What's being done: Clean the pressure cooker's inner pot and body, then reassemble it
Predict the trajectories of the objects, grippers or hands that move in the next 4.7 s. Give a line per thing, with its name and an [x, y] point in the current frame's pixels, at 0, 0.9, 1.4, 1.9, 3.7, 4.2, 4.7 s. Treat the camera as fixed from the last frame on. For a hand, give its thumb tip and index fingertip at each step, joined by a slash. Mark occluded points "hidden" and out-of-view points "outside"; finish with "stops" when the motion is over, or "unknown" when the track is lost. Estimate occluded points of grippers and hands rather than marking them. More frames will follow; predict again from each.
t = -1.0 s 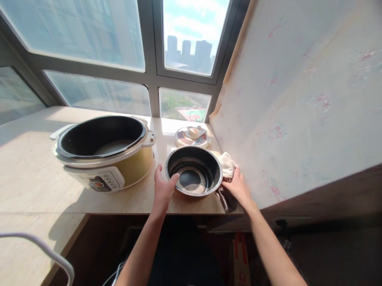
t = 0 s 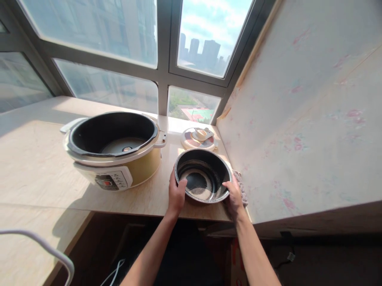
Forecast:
black inner pot: [203, 176] [201, 185] [222, 168] [140, 98] [109, 133] [105, 136] [110, 138]
left hand: [184, 178]/[181, 165] [181, 188]/[173, 171] [196, 177]/[170, 139] [90, 89]/[71, 54] unknown

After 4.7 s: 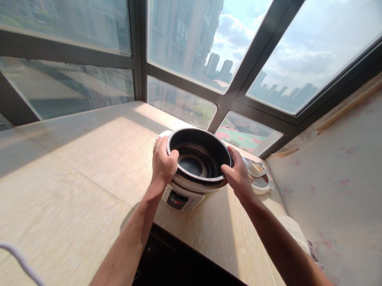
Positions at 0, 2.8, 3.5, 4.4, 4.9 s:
black inner pot: [199, 159] [228, 183] stops
round pressure cooker lid: [257, 175] [254, 169] [252, 163] [279, 168] [253, 172]
gold and white pressure cooker body: [187, 191] [229, 209] [232, 210] [227, 205] [226, 207]
left hand: [175, 153]/[176, 137] [203, 144]/[200, 155] [202, 145]/[199, 156] [203, 146]/[201, 155] [204, 146]/[202, 154]
right hand: [224, 166]/[223, 147] [251, 160]/[255, 158] [256, 160]/[260, 160] [279, 137]/[290, 147] [250, 144]/[260, 144]

